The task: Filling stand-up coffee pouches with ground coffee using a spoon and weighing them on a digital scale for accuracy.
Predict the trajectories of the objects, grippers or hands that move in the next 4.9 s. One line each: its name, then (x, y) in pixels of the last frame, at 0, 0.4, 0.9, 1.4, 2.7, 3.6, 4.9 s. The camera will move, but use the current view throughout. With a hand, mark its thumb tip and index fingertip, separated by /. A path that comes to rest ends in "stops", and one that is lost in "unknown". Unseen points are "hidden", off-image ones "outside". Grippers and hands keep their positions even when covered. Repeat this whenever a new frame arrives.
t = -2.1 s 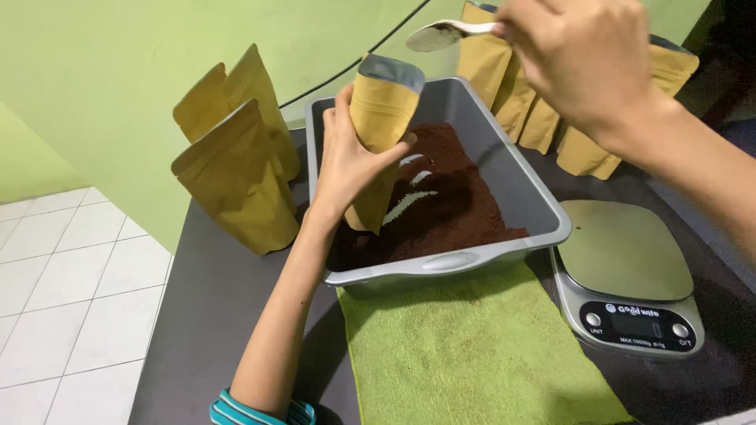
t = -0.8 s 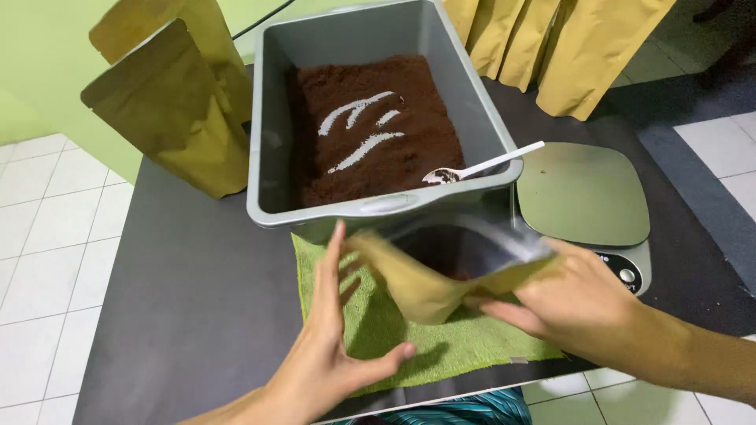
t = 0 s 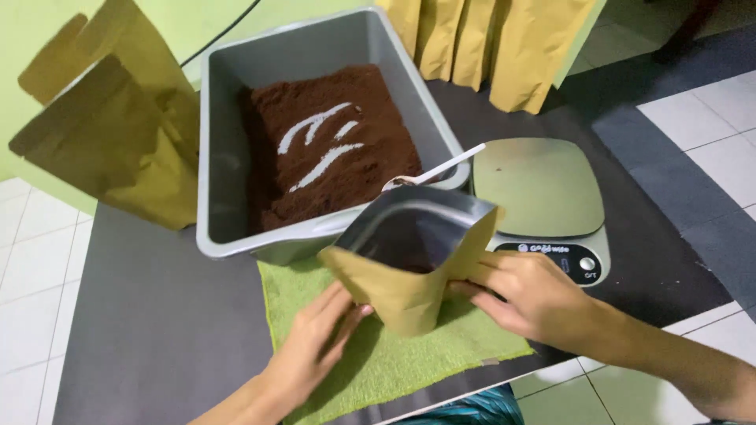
yellow stand-up coffee pouch: (411, 266) (467, 227) (233, 45) (227, 46) (216, 38) (256, 64) (269, 73)
white plastic spoon: (432, 172) (426, 175) (418, 178) (410, 180) (307, 181) (396, 117) outside
left hand: (366, 316)/(375, 295) (400, 276)/(402, 266) (321, 89)/outside (260, 59)/outside (257, 60)/outside (288, 93)/(215, 36) (300, 106)/(233, 46)
right hand: (463, 295)/(455, 279) (514, 270)/(516, 266) (327, 126)/(339, 124) (405, 173)/(424, 152) (325, 171)/(317, 173) (410, 106)/(414, 116) outside

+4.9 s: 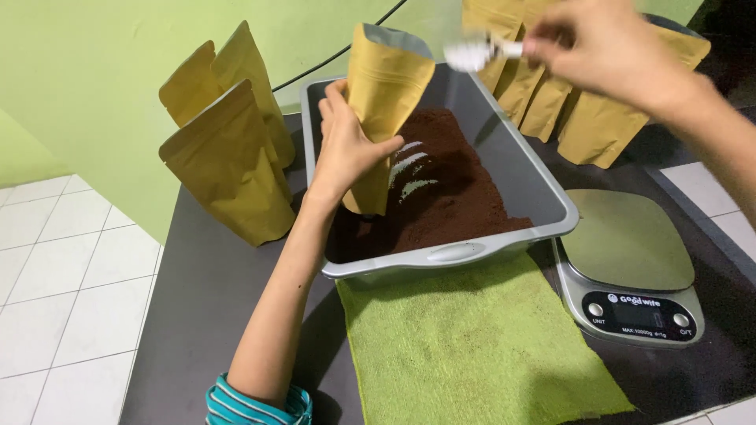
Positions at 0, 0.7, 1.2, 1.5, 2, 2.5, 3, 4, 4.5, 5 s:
yellow stand-up coffee pouch: (379, 112) (365, 92) (372, 94) (374, 95) (381, 108) (398, 124) (399, 124) (355, 81) (366, 88) (375, 98)
white plastic spoon: (490, 51) (487, 209) (423, 239) (433, 230) (485, 149) (524, 39) (422, 62) (428, 206) (400, 223) (443, 206)
left hand: (403, 144)/(350, 86) (393, 123)/(328, 66) (397, 128)/(334, 69) (399, 130)/(341, 72) (403, 142)/(351, 84) (409, 162)/(374, 100) (418, 161)/(382, 101) (384, 107)/(311, 56) (390, 118)/(326, 65) (399, 129)/(344, 76)
right hand: (528, 54)/(526, 61) (494, 207)/(486, 207) (419, 235)/(421, 242) (435, 219)/(433, 222) (503, 140)/(500, 138) (548, 26)/(551, 20) (437, 43)/(438, 56) (440, 203)/(447, 206) (402, 221)/(401, 226) (449, 199)/(445, 203)

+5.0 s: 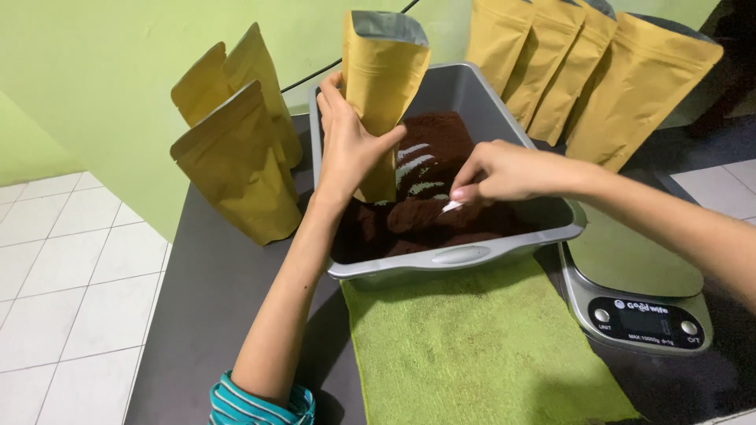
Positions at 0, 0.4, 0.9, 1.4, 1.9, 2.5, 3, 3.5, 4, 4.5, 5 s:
yellow stand-up coffee pouch: (380, 99) (388, 117) (405, 128) (408, 127) (381, 98) (359, 72) (371, 90) (396, 124) (408, 127) (381, 103) (465, 130)
white plastic spoon: (446, 208) (507, 141) (519, 51) (435, 66) (487, 109) (400, 225) (450, 190) (527, 61) (440, 68) (502, 159) (513, 184)
left hand: (404, 130)/(350, 77) (408, 146)/(366, 100) (418, 167)/(387, 109) (424, 163)/(389, 106) (404, 132)/(350, 76) (385, 102)/(317, 54) (396, 123)/(335, 69) (411, 154)/(376, 105) (419, 163)/(390, 112) (408, 125)/(353, 84) (532, 186)/(354, 100)
right hand: (452, 201)/(448, 204) (529, 133)/(522, 141) (536, 37)/(540, 48) (451, 58)/(464, 47) (516, 100)/(518, 110) (409, 219)/(417, 222) (462, 184)/(461, 187) (552, 53)/(546, 67) (464, 62)/(475, 53) (540, 154)/(518, 156) (474, 298)/(512, 245)

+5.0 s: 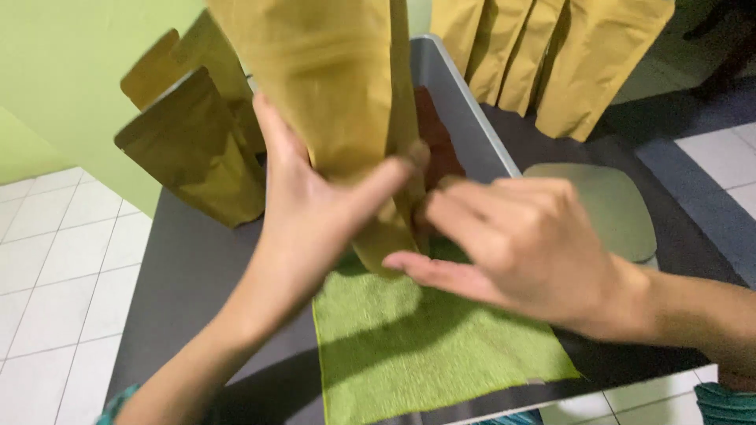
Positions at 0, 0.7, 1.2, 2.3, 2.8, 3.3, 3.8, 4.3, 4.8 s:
yellow stand-up coffee pouch: (348, 112) (421, 298) (440, 293) (651, 117) (651, 117) (651, 117) (651, 117) (750, 110) (359, 41)
white plastic spoon: (461, 160) (476, 194) stops
left hand: (418, 164)/(265, 85) (403, 352)/(403, 324) (395, 347)/(398, 326) (585, 317)/(579, 257) unknown
right hand: (392, 273)/(431, 221) (477, 331)/(482, 329) (491, 329)/(492, 319) (727, 218)/(721, 217) (722, 232)/(704, 228) (720, 237)/(695, 239) (711, 235)/(690, 247) (703, 239)/(697, 238) (570, 191)/(554, 164)

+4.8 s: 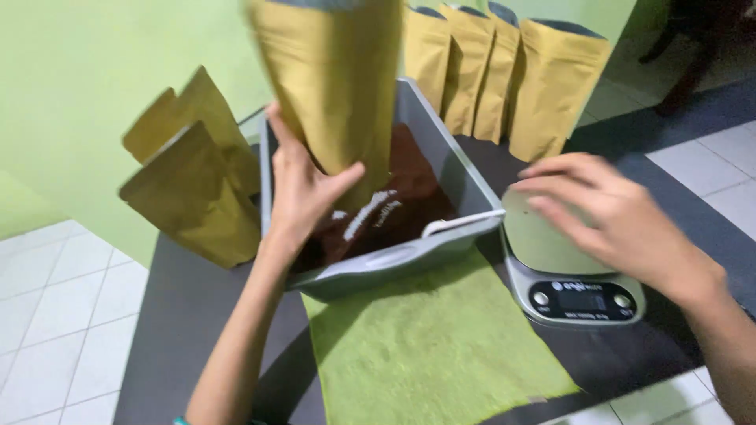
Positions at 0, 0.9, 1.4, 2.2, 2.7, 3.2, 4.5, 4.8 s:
yellow stand-up coffee pouch: (340, 94) (375, 165) (382, 175) (361, 157) (324, 141) (304, 110) (546, 262) (628, 164)
white plastic spoon: (458, 222) (494, 92) (466, 98) (423, 108) (443, 86) (454, 207) (471, 208) (471, 208)
left hand: (362, 162)/(263, 101) (349, 219)/(335, 141) (350, 226)/(348, 146) (345, 211)/(329, 134) (333, 184)/(289, 123) (332, 155)/(230, 96) (469, 308)/(475, 308) (559, 204)/(556, 214)
right hand: (539, 210)/(522, 187) (527, 108)/(530, 102) (416, 149)/(404, 149) (454, 93)/(445, 91) (489, 75)/(479, 72) (483, 193)/(471, 188) (575, 301)/(589, 301) (664, 203)/(667, 217)

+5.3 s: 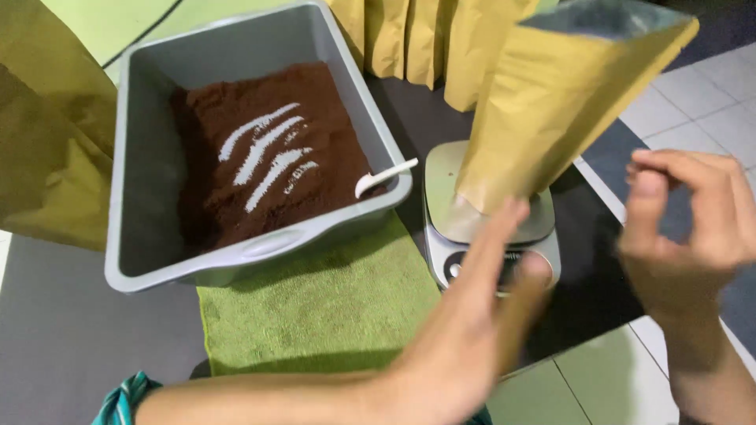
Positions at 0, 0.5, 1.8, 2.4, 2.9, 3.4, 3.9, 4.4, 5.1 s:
yellow stand-up coffee pouch: (549, 112) (549, 112) (407, 57) (120, 23) (105, 32) (160, 57) (114, 39) (201, 75) (130, 49)
white plastic spoon: (384, 176) hidden hidden (359, 190) (331, 122) (324, 138) (296, 144) (302, 147) (310, 151)
left hand: (536, 260)/(523, 206) (368, 89)/(366, 82) (432, 173)/outside (197, 73)/outside (167, 72)/outside (201, 99)/(84, 26) (167, 69)/(7, 13) (225, 122)/(143, 43) (186, 85)/(31, 19)
right hand: (661, 166)/(645, 161) (470, 249)/(424, 185) outside/(525, 26) (350, 188)/(375, 167) (379, 110)/(370, 103) (358, 126)/(355, 122) (328, 128)/(331, 140) unknown

